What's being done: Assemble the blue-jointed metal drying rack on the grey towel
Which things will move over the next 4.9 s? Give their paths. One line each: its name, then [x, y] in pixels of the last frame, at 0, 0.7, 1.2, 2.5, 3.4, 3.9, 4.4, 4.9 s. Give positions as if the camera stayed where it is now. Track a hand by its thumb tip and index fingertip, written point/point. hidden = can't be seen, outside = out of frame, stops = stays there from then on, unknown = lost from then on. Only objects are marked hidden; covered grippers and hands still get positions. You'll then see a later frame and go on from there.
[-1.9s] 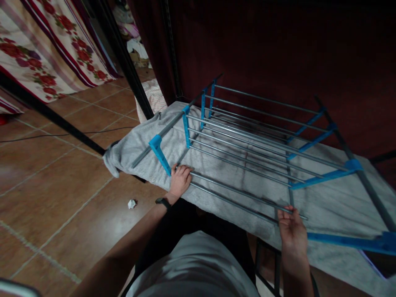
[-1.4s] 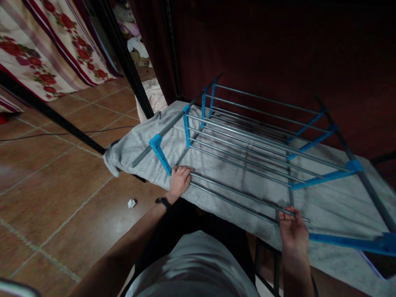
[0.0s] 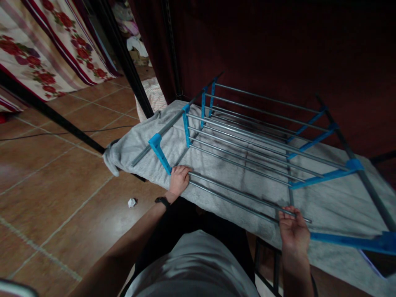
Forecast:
left hand: [187, 175]/[192, 172] [188, 174]/[194, 172] [189, 176]/[196, 173] [186, 175]/[191, 174] [185, 174]/[191, 174] [195, 187]/[204, 181] [203, 190]/[213, 184] [208, 187]/[215, 183]
right hand: [295, 213]/[297, 212] [297, 211]/[297, 212] [297, 212]/[297, 213] [291, 210]/[291, 210] [293, 213]/[293, 215] [292, 212]/[292, 213] [292, 218]/[290, 217] [301, 220]/[298, 220]

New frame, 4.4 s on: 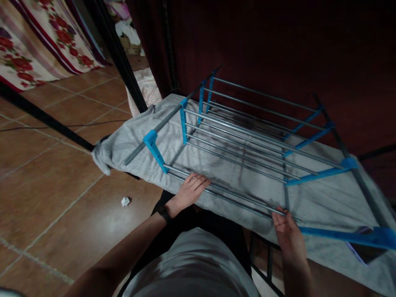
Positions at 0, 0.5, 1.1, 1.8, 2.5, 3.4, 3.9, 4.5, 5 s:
silver metal rod: [229, 191] [228, 189] [228, 190] [228, 192] [229, 192] [228, 191] [228, 192] [234, 191] [238, 191]
left hand: [201, 188]/[211, 182] [206, 185]/[213, 181] [204, 185]/[211, 181] [205, 184]/[211, 181] [205, 185]/[211, 181] [204, 186]/[212, 181] [205, 185]/[212, 182] [206, 184]/[213, 180] [195, 175]/[198, 171]
right hand: [287, 213]/[285, 212] [296, 215]/[293, 216] [306, 221]/[298, 219] [305, 220]/[296, 219] [303, 220]/[299, 218] [299, 220]/[296, 219] [300, 222]/[298, 221] [316, 221]/[312, 220] [321, 218]/[315, 218]

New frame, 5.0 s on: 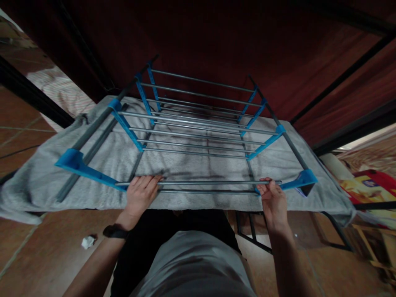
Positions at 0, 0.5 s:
left hand: [159, 183]/[161, 178] [147, 182]/[145, 183]

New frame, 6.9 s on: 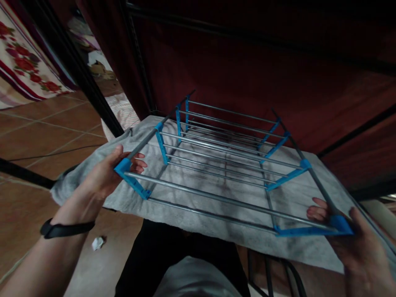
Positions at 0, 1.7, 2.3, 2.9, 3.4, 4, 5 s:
left hand: [118, 144]/[141, 158] [141, 209]/[143, 207] [174, 209]/[177, 203] [173, 207]/[176, 205] [171, 207]/[175, 204] [181, 209]/[185, 205] [179, 208]/[183, 204]

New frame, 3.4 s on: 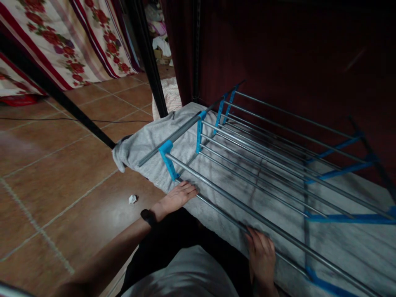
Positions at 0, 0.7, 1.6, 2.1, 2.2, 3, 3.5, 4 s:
left hand: [194, 196]/[198, 194] [203, 202]/[208, 198] [201, 200]/[205, 197] stops
right hand: [247, 239]/[246, 229] [265, 247]/[263, 236] [305, 273]/[306, 273] [302, 269]/[306, 268] [301, 269]/[306, 268] [300, 268]/[301, 267] [302, 269]/[302, 269] unknown

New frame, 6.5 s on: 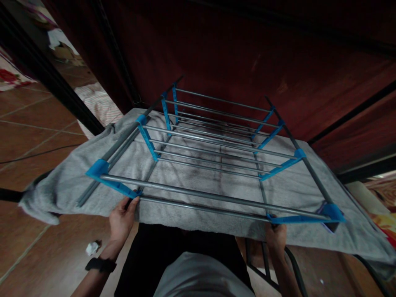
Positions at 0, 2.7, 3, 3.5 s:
blue-jointed metal drying rack: [220, 150] [213, 155] stops
left hand: [137, 198]/[136, 194] [171, 208]/[172, 203] [173, 208]/[171, 205] [174, 209]/[170, 205]
right hand: [267, 220]/[267, 220] [273, 232]/[276, 235] [247, 217]/[246, 209] [254, 206]/[249, 202]

